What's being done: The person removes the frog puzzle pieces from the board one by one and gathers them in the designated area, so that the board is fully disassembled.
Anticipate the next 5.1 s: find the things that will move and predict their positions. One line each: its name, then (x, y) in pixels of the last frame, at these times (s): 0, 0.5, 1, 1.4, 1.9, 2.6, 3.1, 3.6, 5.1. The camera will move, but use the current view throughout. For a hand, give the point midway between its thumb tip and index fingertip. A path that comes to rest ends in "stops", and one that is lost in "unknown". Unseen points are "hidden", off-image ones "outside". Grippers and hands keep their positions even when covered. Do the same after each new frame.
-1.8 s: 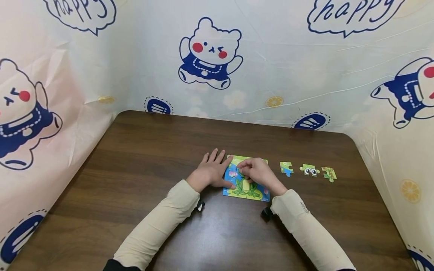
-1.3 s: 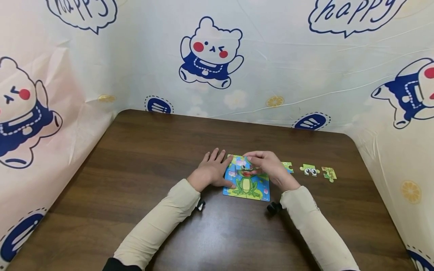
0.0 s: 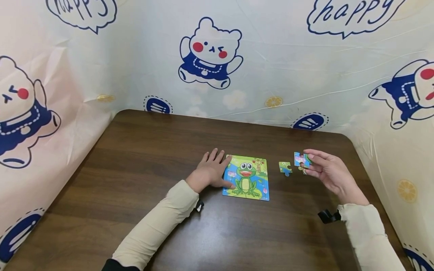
blue puzzle piece with pink lotus: (301, 160) (303, 163) (290, 178) (289, 182) stops
right hand: (300, 153) (301, 158) (288, 172) (287, 175) (287, 174) (300, 166) (310, 146) (290, 145) (243, 164)

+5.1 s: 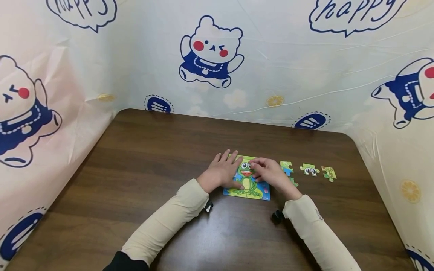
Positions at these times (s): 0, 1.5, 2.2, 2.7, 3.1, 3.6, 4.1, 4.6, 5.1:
puzzle piece with red frog mouth: (247, 175) (246, 174) (263, 158) (293, 159) (317, 164) (333, 166) (327, 173) (314, 184) (314, 185)
right hand: (244, 164) (242, 166) (258, 149) (289, 150) (313, 155) (330, 159) (324, 165) (310, 175) (308, 177)

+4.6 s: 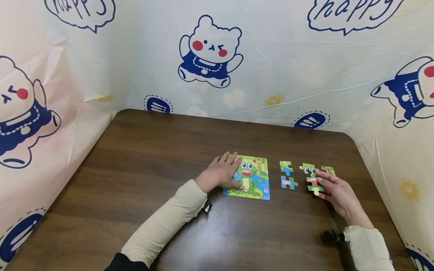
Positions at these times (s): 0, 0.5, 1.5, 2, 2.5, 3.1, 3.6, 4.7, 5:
right hand: (310, 174) (307, 177) (320, 176) (327, 155) (294, 142) (268, 144) (257, 159) (254, 168) (255, 167)

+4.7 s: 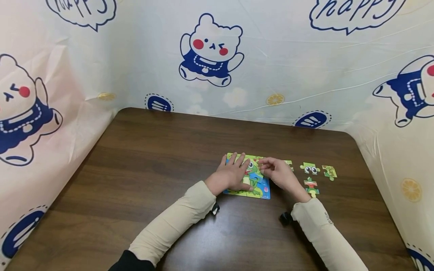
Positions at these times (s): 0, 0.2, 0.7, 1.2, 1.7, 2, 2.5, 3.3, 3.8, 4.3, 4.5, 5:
blue and green edge puzzle piece: (258, 175) (258, 175) (261, 170) (276, 163) (305, 165) (324, 170) (343, 176) (335, 189) (335, 193) stops
right hand: (254, 167) (256, 166) (259, 161) (271, 152) (301, 154) (322, 159) (343, 167) (334, 178) (334, 181) (340, 178) (336, 174) (293, 158)

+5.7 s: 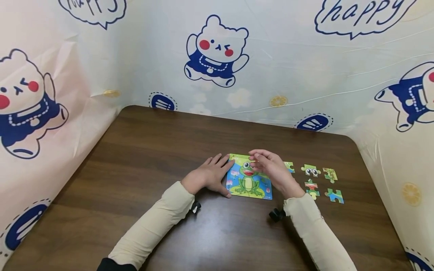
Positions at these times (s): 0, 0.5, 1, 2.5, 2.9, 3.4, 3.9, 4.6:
corner puzzle piece with lotus and frog foot: (235, 187) (235, 187) (235, 187) (233, 184) (234, 183) (249, 168) (277, 168) (309, 172)
right hand: (246, 154) (243, 156) (236, 168) (228, 175) (230, 175) (246, 158) (272, 158) (304, 162)

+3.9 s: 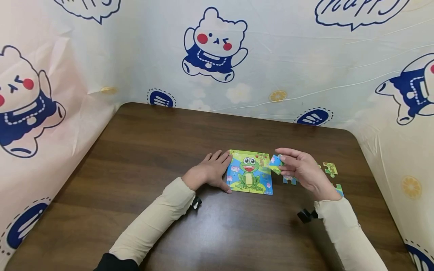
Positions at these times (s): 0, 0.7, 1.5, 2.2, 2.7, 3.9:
corner puzzle piece with lotus and frog foot: (277, 164) (309, 168) (296, 195) (292, 198) stops
right hand: (271, 153) (304, 158) (290, 183) (289, 188) (304, 173) (259, 143)

